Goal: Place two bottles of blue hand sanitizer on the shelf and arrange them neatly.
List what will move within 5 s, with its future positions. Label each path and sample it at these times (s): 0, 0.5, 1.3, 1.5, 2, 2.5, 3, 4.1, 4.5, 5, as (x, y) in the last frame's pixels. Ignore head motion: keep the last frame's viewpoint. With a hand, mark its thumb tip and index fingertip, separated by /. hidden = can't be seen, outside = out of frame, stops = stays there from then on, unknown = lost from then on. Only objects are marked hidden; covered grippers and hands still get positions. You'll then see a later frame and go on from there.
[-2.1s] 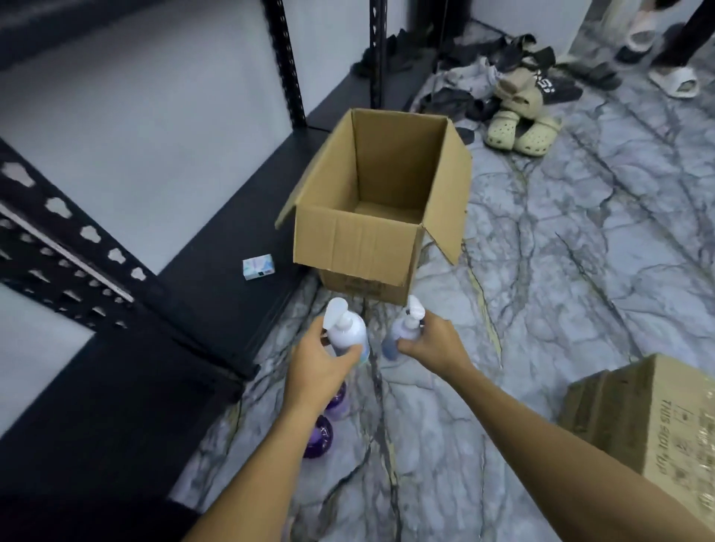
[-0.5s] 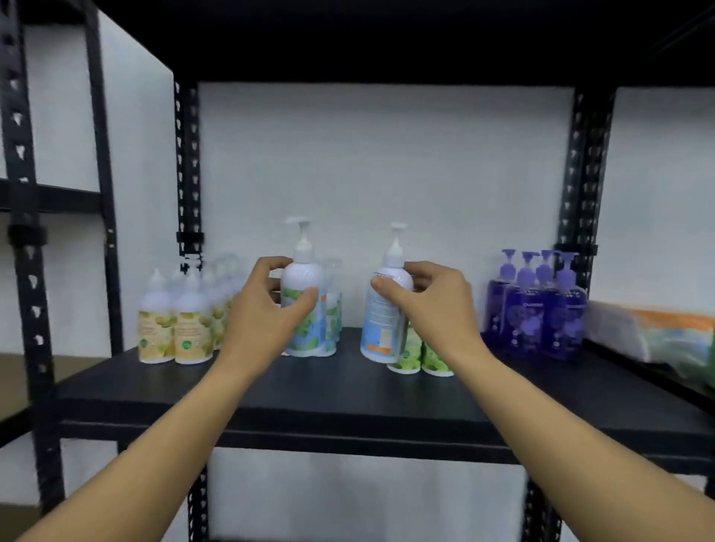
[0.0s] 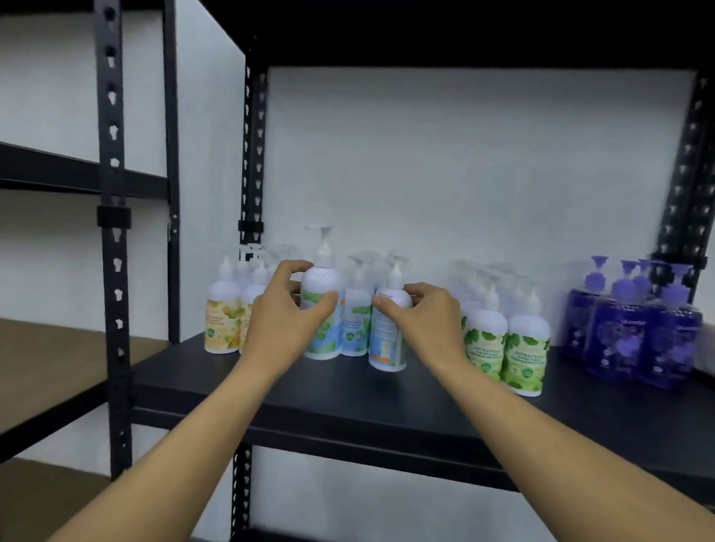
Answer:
white pump bottle with blue label: (322, 310) (325, 314) (337, 322) (346, 323) (352, 329) stops
left hand: (334, 293)/(318, 268) (338, 298)/(322, 272) (350, 304)/(334, 284) (357, 307)/(341, 287) (364, 324)/(344, 293) (363, 345)/(342, 298) (355, 349)/(341, 299) (333, 375)/(314, 353) stops
right hand: (377, 295)/(394, 305) (370, 306)/(386, 311) (411, 340)/(414, 326) (391, 376)/(411, 347) (389, 379)/(409, 356) (388, 380)/(407, 357) (388, 381)/(407, 357) (376, 335)/(400, 298) (379, 345)/(403, 297) (377, 345)/(406, 298)

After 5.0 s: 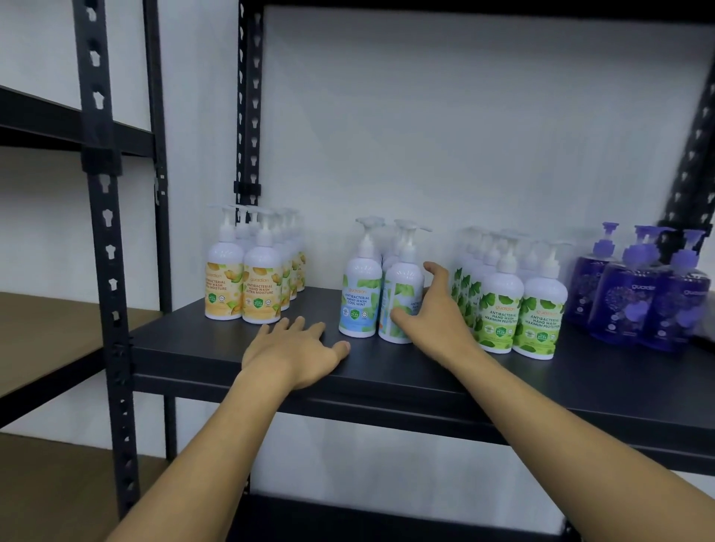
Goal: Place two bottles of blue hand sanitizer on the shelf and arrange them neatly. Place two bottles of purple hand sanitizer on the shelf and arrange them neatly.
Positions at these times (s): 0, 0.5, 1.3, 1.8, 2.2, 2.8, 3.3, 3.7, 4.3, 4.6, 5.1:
left hand: (346, 340)/(322, 319) (346, 340)/(322, 320) (347, 340)/(323, 320) (347, 341)/(322, 320) (346, 340)/(322, 319) (346, 339)/(322, 321) (367, 329)/(355, 326) (648, 386)/(627, 371) outside outside outside
right hand: (392, 309)/(421, 261) (394, 317)/(416, 265) (390, 316)/(413, 267) (387, 316)/(413, 266) (387, 316)/(413, 266) (386, 318)/(414, 266) (459, 325)/(456, 301) outside/(695, 383) outside outside outside

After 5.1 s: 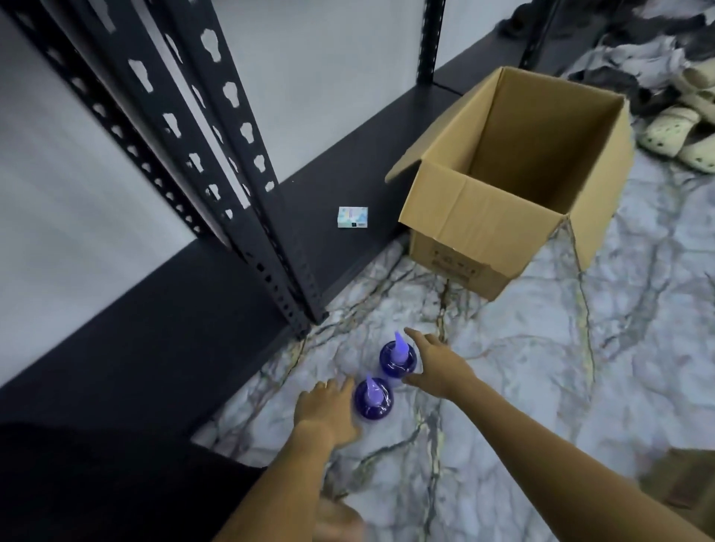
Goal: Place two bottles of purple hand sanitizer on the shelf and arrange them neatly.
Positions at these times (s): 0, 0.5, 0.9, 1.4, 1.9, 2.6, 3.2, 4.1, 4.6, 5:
purple pump bottle: (373, 399) (376, 399) (375, 399) (368, 371) (336, 288) hidden hidden hidden hidden hidden
purple pump bottle: (397, 360) (395, 359) (395, 359) (418, 331) (425, 248) hidden hidden outside hidden outside
left hand: (359, 426)/(351, 373) (387, 422)/(369, 372) (384, 421)/(373, 384) (380, 400)/(368, 358) (356, 303)/(327, 264) unknown
right hand: (402, 380)/(407, 327) (395, 383)/(392, 341) (396, 384)/(393, 343) (414, 354)/(419, 316) (419, 270)/(432, 206) unknown

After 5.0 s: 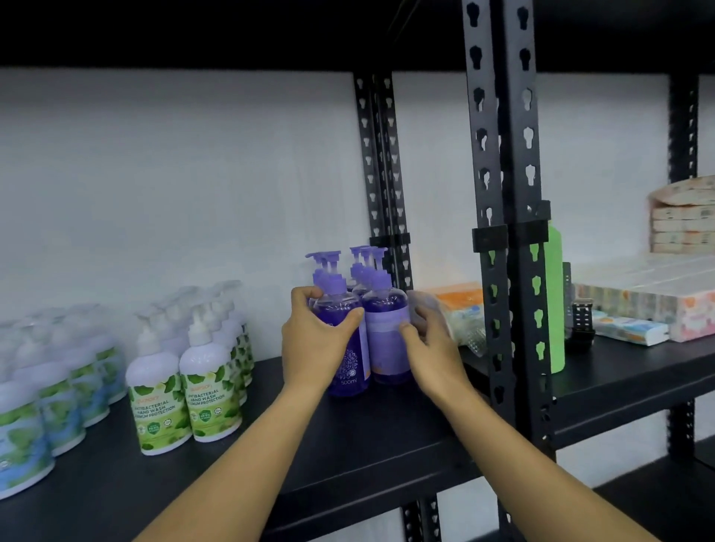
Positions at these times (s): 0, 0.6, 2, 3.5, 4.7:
left hand: (362, 309)/(326, 293) (353, 349)/(318, 296) (360, 359)/(319, 298) (346, 411)/(316, 386) (346, 411)/(318, 387)
right hand: (403, 321)/(407, 301) (393, 333)/(411, 307) (387, 353)/(404, 315) (376, 332)/(403, 279) (382, 356)/(406, 287)

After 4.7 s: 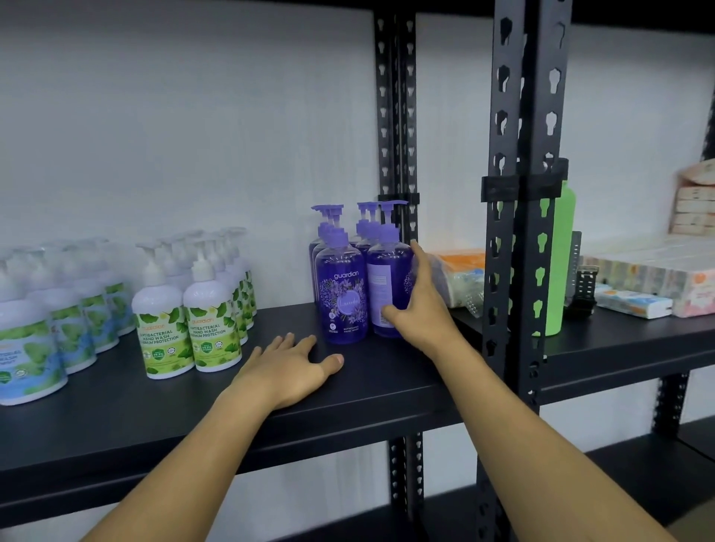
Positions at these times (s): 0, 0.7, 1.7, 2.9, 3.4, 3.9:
left hand: (341, 355)/(315, 334) (340, 355)/(315, 333) (341, 354)/(315, 333) (352, 267)/(316, 245) (356, 270)/(324, 248) (356, 270)/(325, 246)

